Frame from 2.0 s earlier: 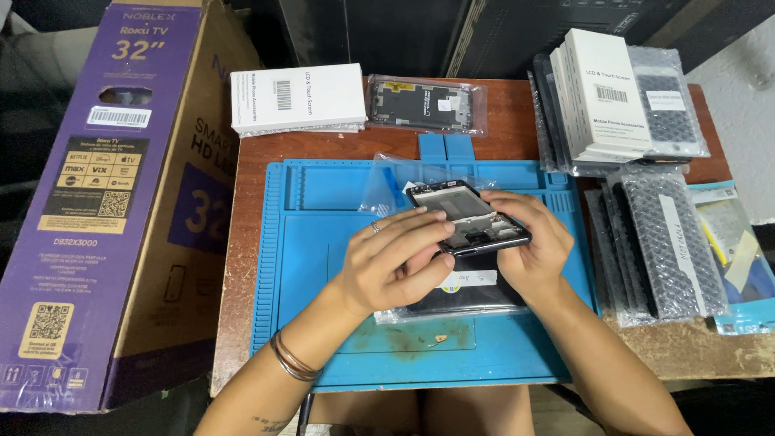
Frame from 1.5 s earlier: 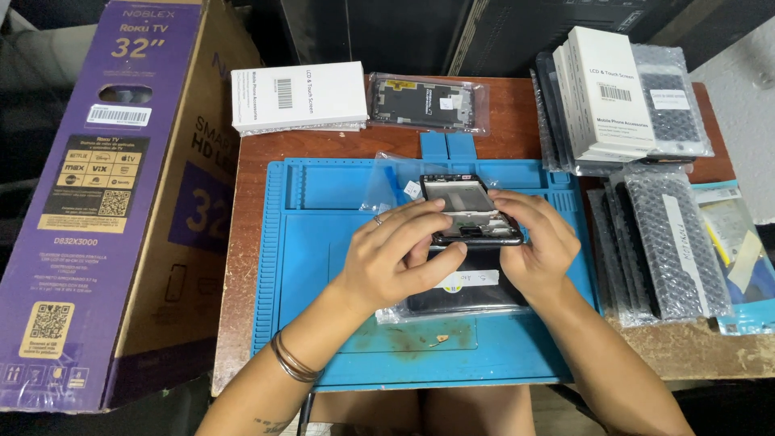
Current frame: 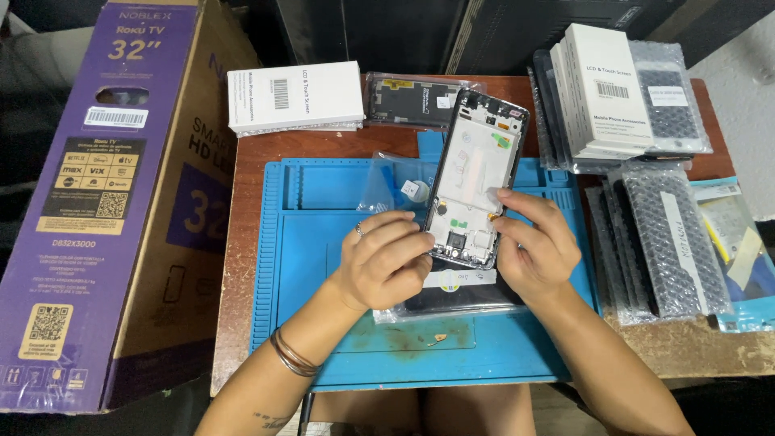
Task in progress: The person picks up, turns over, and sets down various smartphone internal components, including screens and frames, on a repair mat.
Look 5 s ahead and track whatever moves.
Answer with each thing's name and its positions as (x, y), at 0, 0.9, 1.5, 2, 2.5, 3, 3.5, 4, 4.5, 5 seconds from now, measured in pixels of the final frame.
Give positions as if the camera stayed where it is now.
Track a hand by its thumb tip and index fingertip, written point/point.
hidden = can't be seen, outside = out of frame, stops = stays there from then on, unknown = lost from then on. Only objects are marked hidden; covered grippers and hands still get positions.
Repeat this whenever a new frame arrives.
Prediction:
smartphone screen assembly with black front and silver inner frame: (476, 179) (472, 193) (439, 176) (437, 185) (426, 178) (428, 179) (418, 178) (429, 188) (427, 194) (429, 196)
left hand: (422, 239)/(425, 259) (430, 240)/(432, 254) (380, 186)/(372, 178) (367, 177)/(349, 151) (360, 182)/(338, 156) (362, 183)/(353, 161) (371, 186)/(368, 145) (383, 186)/(350, 142) (402, 193)/(355, 143) (407, 190)/(378, 155)
right hand: (514, 208)/(494, 224) (516, 210)/(495, 220) (467, 220)/(507, 171) (455, 235)/(505, 183) (438, 254)/(476, 201) (444, 236)/(476, 227) (441, 234)/(472, 225) (456, 231)/(488, 244) (454, 236)/(475, 259) (457, 248)/(497, 269)

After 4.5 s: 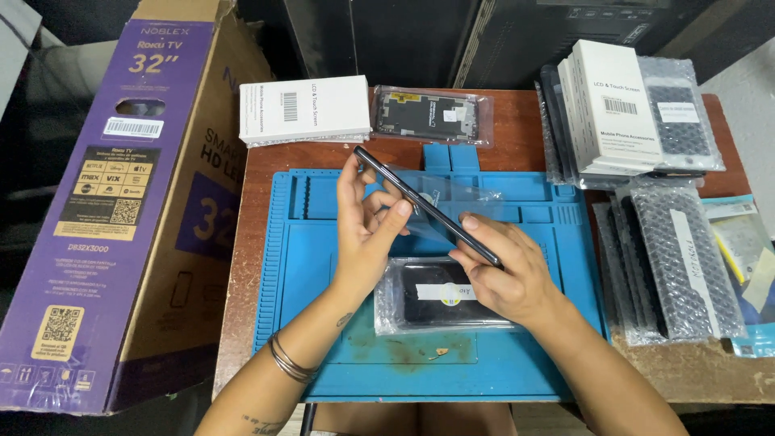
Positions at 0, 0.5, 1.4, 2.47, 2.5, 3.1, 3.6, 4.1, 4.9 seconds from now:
smartphone screen assembly with black front and silver inner frame: (429, 207) (430, 210) (442, 214) (460, 243) (460, 244) (453, 203) (424, 205) (411, 214) (423, 220)
left hand: (404, 206)/(358, 156) (409, 203)/(382, 167) (408, 194)/(404, 186) (420, 196)/(412, 238) (419, 195)/(415, 238) (397, 193)/(391, 189) (437, 221)/(429, 215) (437, 225)/(430, 230) (447, 229)/(383, 181)
right hand: (455, 249)/(475, 274) (457, 262)/(498, 285) (455, 272)/(517, 226) (481, 248)/(495, 249) (481, 248)/(495, 249) (524, 212)/(531, 201) (470, 232)/(484, 208) (454, 250)/(465, 231) (462, 244)/(470, 224)

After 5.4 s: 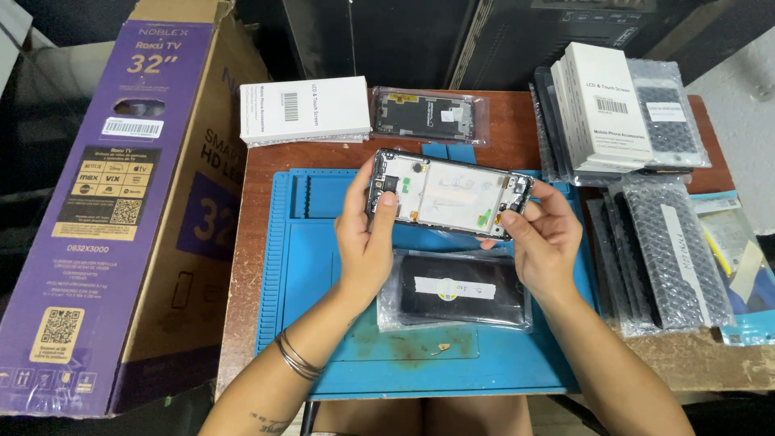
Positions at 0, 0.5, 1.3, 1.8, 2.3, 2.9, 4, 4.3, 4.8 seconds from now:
smartphone screen assembly with black front and silver inner frame: (448, 196) (446, 200) (462, 206) (465, 207) (468, 209) (435, 199) stops
left hand: (387, 199)/(371, 160) (385, 198)/(368, 159) (416, 222)/(398, 185) (420, 224)/(402, 186) (425, 227)/(405, 188) (398, 201)/(389, 168) unknown
right hand: (506, 215)/(519, 187) (490, 224)/(510, 180) (494, 219)/(512, 180) (497, 219)/(514, 178) (498, 224)/(520, 177) (457, 234)/(482, 182) (448, 235)/(467, 194) stops

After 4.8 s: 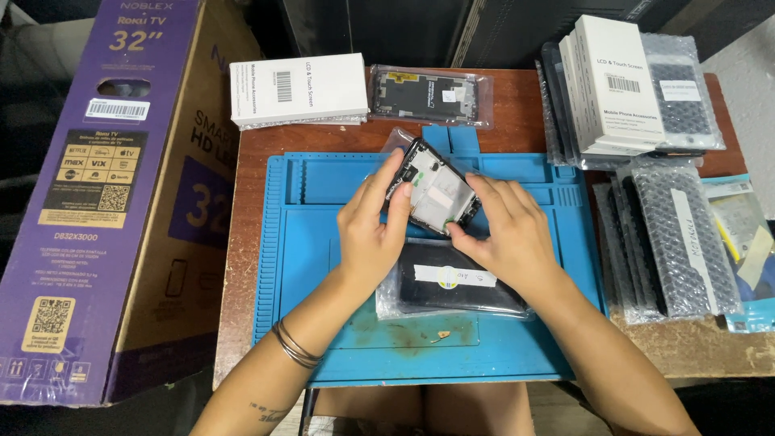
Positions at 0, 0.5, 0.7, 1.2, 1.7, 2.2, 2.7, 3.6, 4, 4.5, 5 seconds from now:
smartphone screen assembly with black front and silver inner frame: (435, 189) (434, 189) (435, 189) (432, 189) (428, 185) (422, 184) (419, 183) (425, 186) (428, 191) stops
left hand: (406, 189)/(398, 154) (404, 188)/(399, 156) (406, 189)/(399, 155) (405, 187)/(398, 153) (399, 182)/(391, 148) (394, 179)/(384, 146) (391, 178)/(380, 145) (382, 174)/(375, 140) (397, 178)/(377, 145) (395, 184)/(380, 150) (394, 183)/(379, 153)
right hand: (450, 221)/(468, 179) (449, 223)/(466, 178) (449, 223)/(467, 178) (448, 226)/(466, 179) (450, 223)/(460, 197) (452, 219)/(456, 216) (450, 219)/(453, 217) (454, 215)/(482, 174) (456, 220)/(479, 201) (456, 220)/(480, 203) (453, 227)/(477, 207)

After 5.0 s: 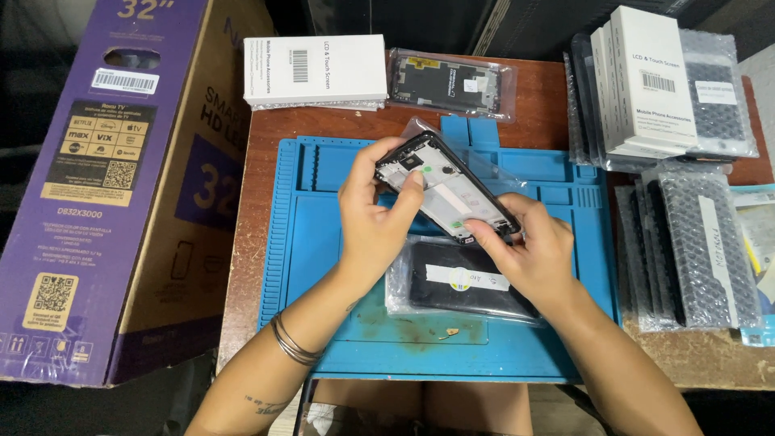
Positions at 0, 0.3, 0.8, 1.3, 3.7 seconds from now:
smartphone screen assembly with black front and silver inner frame: (447, 188) (447, 186) (448, 185) (482, 168) (471, 226)
left hand: (416, 176)/(402, 143) (412, 177)/(402, 141) (415, 175)/(402, 136) (415, 164)/(409, 129) outside
right hand: (471, 224)/(499, 205) (472, 222)/(502, 203) (473, 219)/(502, 201) (518, 179)/(535, 196) (547, 240)/(524, 242)

